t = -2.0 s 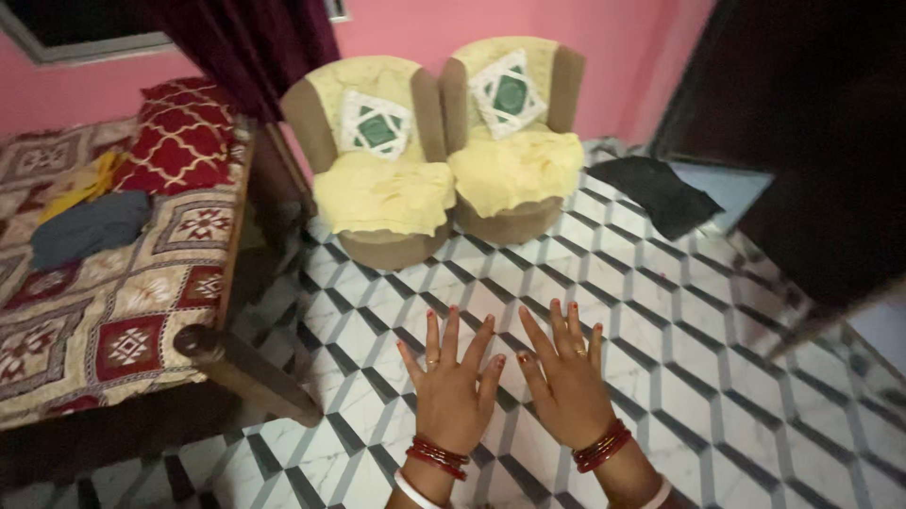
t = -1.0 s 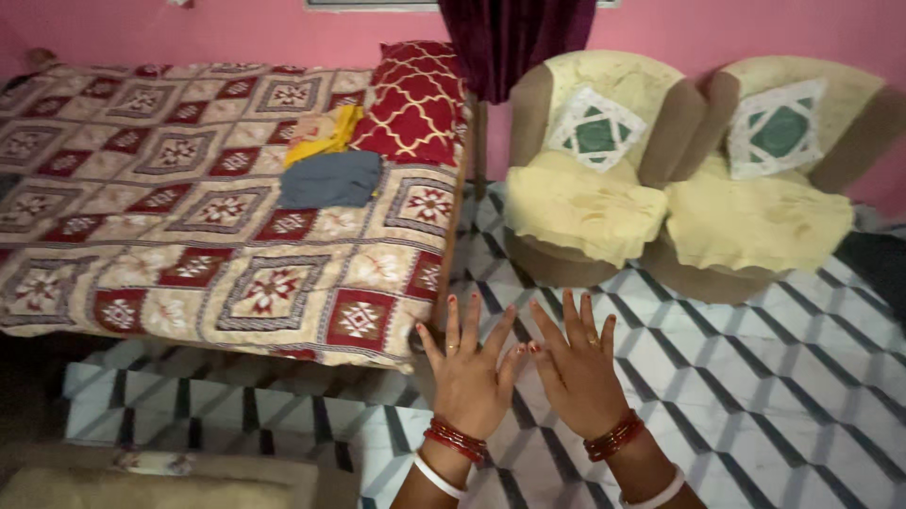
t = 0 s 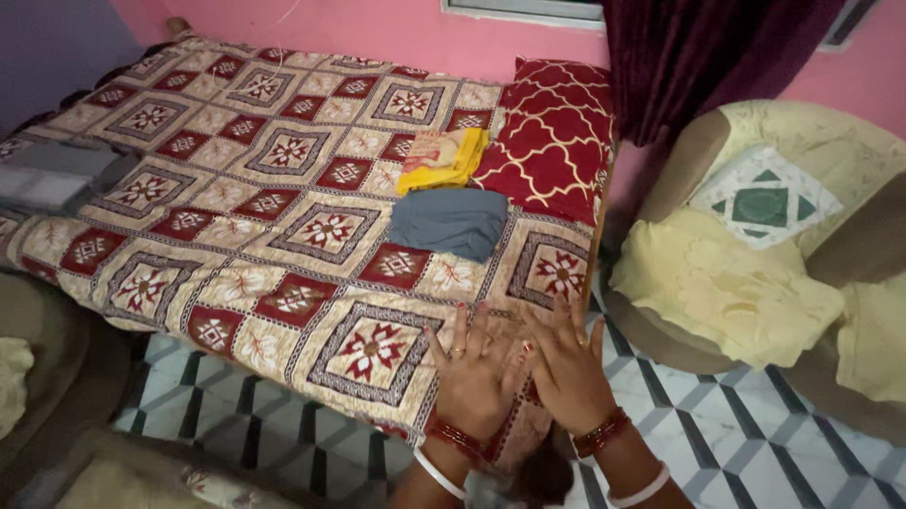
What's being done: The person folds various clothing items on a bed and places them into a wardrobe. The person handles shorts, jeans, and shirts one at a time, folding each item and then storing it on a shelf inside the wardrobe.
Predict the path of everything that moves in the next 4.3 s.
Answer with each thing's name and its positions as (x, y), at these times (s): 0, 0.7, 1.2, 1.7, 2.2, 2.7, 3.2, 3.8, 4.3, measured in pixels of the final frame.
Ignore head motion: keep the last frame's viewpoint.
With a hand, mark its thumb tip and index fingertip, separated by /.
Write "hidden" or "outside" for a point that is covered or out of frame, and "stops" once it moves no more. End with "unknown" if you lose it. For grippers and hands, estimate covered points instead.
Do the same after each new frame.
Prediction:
folded blue-gray shorts: (449, 222) (449, 222) (449, 222) (449, 222) (444, 222) (449, 224) (444, 226) (457, 265) (533, 322)
left hand: (521, 362)/(512, 326) (460, 260)/(464, 238) (458, 267)/(464, 240) (470, 291)/(486, 258) (477, 276)/(466, 238) (468, 270)/(470, 244) (415, 237)/(416, 230) (399, 245)/(429, 247) (460, 285)/(476, 289)
right hand: (534, 352)/(526, 308) (472, 269)/(478, 243) (491, 272)/(485, 239) (502, 275)/(512, 264) (481, 245)/(485, 249) (491, 230)/(482, 241) (473, 212)/(460, 218) (526, 247)/(510, 252) (618, 325)/(599, 330)

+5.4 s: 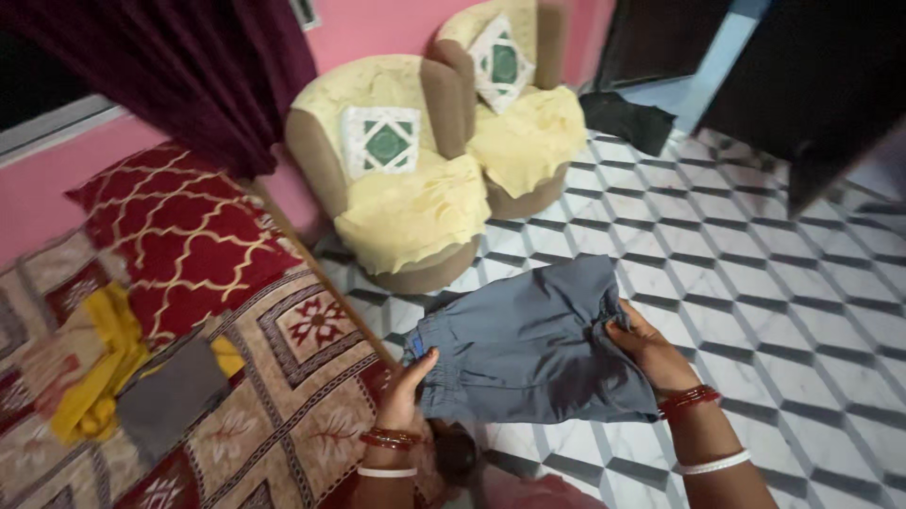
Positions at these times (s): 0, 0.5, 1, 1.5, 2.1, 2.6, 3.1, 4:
folded blue-gray shorts: (529, 348) (644, 342) (870, 331) outside outside outside outside outside
left hand: (429, 354)/(441, 341) (542, 329)/(551, 320) (737, 303)/(737, 296) (836, 258)/(830, 250) (892, 170)/(884, 165) outside outside outside
right hand: (608, 328)/(599, 297) (736, 333)/(714, 311) outside outside outside outside outside outside

